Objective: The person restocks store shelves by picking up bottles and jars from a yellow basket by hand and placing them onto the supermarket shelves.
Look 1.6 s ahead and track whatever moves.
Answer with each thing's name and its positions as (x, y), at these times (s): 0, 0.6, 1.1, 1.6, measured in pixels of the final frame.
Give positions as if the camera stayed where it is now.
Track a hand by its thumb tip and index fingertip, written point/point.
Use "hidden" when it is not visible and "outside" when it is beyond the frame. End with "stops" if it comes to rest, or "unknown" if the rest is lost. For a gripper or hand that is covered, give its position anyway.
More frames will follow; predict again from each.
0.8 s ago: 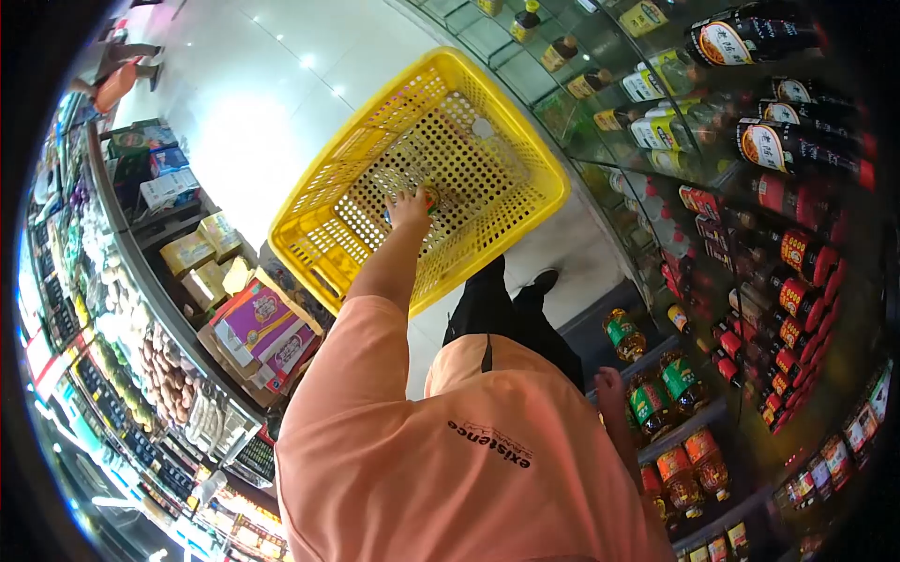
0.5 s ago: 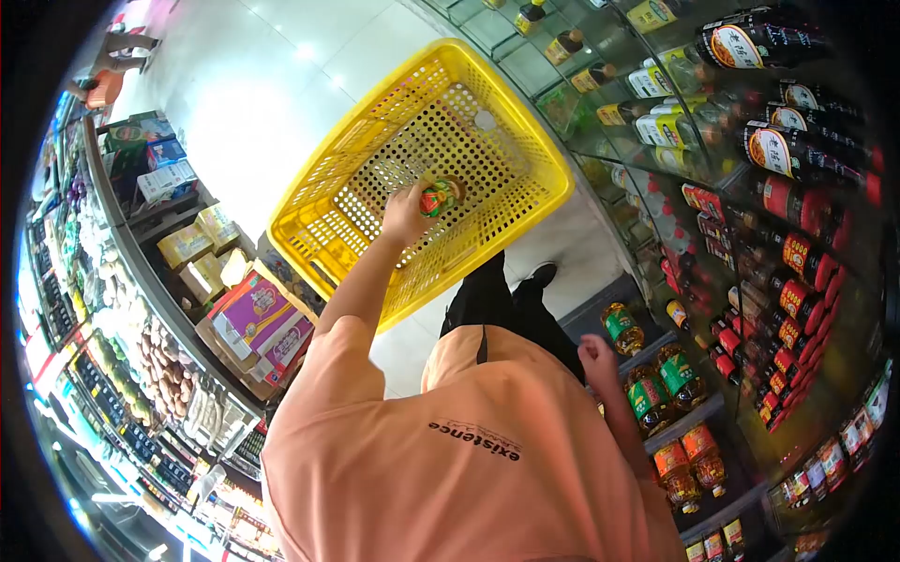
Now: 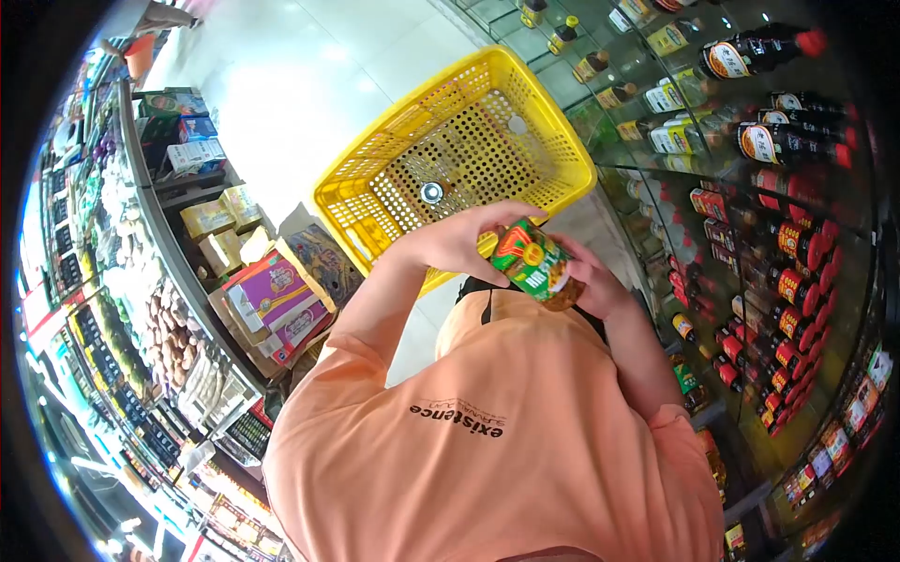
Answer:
green-lidded jar with green label: (537, 264) (565, 286) (599, 304) (635, 407)
black-lidded jar with orange and white label: (433, 192) (434, 187) (471, 200) (599, 416)
left hand: (505, 285)/(538, 210) (448, 200)/(424, 181) (457, 219)/(447, 189) (561, 411)/(584, 356)
right hand: (573, 258)/(546, 236) (579, 304)/(562, 270) (614, 322)/(591, 284) (648, 421)/(633, 382)

